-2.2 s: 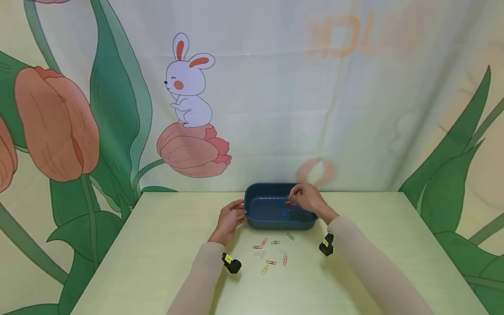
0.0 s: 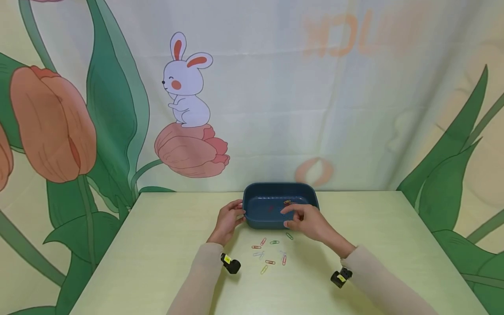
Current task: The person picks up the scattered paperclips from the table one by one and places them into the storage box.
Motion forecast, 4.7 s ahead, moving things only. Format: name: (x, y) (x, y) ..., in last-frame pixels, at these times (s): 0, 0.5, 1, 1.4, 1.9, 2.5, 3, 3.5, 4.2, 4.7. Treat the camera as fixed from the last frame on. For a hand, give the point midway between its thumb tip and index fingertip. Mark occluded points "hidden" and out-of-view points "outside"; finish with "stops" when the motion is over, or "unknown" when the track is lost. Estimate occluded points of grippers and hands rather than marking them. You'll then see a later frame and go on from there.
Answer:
pink paperclip: (284, 260) (284, 260) (284, 260) (284, 260) (284, 260) (282, 259) (283, 256) (283, 253) (283, 250) (284, 248)
right hand: (273, 212) (273, 225) (273, 236) (273, 242) (274, 246) (275, 247) (278, 244) (276, 243) (276, 242) (277, 238)

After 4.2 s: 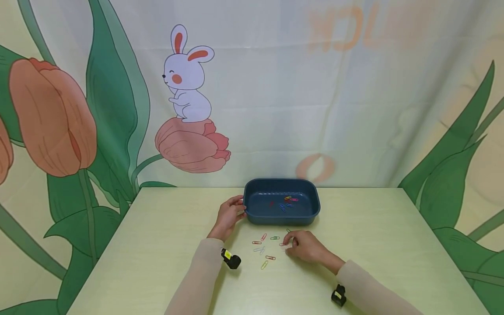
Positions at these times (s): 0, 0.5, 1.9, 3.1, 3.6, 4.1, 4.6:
pink paperclip: (283, 246) (284, 244) (287, 236) (289, 186) (285, 185) (277, 210) (277, 210)
right hand: (276, 238) (277, 235) (278, 227) (283, 185) (278, 182) (274, 187) (272, 188)

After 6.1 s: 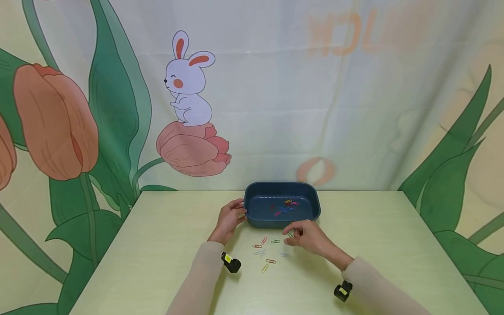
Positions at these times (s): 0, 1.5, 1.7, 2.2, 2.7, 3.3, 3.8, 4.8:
white paperclip: (287, 255) (286, 255) (287, 255) (289, 253) (290, 240) (291, 217) (289, 199) (284, 190)
right hand: (275, 229) (277, 245) (278, 246) (280, 242) (281, 231) (283, 212) (282, 195) (276, 188)

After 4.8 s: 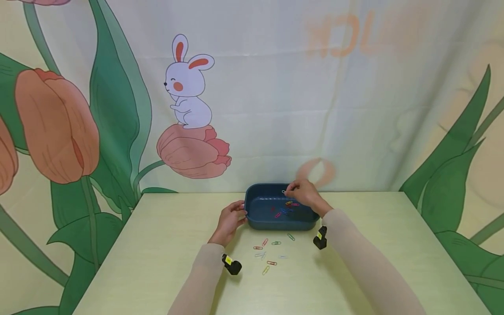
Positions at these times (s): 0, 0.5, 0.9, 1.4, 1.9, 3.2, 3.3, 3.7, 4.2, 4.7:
white paperclip: (284, 192) (283, 192) (280, 207) stops
right hand: (276, 189) (275, 187) (275, 185) (274, 189) (272, 203) (270, 237) (271, 238) (273, 243) (275, 246) (275, 248)

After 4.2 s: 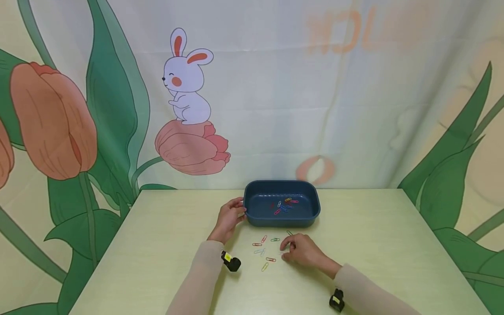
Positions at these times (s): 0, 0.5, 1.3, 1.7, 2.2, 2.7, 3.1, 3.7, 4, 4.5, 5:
white paperclip: (283, 253) (282, 254) (289, 237) (290, 218) (288, 201) (285, 195) (286, 192) (271, 209) stops
right hand: (273, 243) (274, 245) (280, 228) (283, 214) (280, 198) (278, 191) (278, 190) (281, 186) (285, 186) (297, 189) (304, 191)

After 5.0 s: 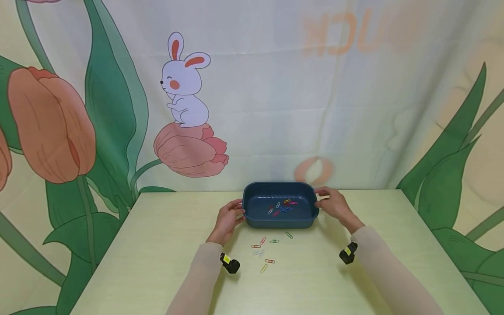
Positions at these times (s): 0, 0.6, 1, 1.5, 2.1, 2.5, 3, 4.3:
left hand: (239, 199) (239, 199) (239, 199) (238, 201) (234, 201) (244, 214) (255, 238) (255, 258)

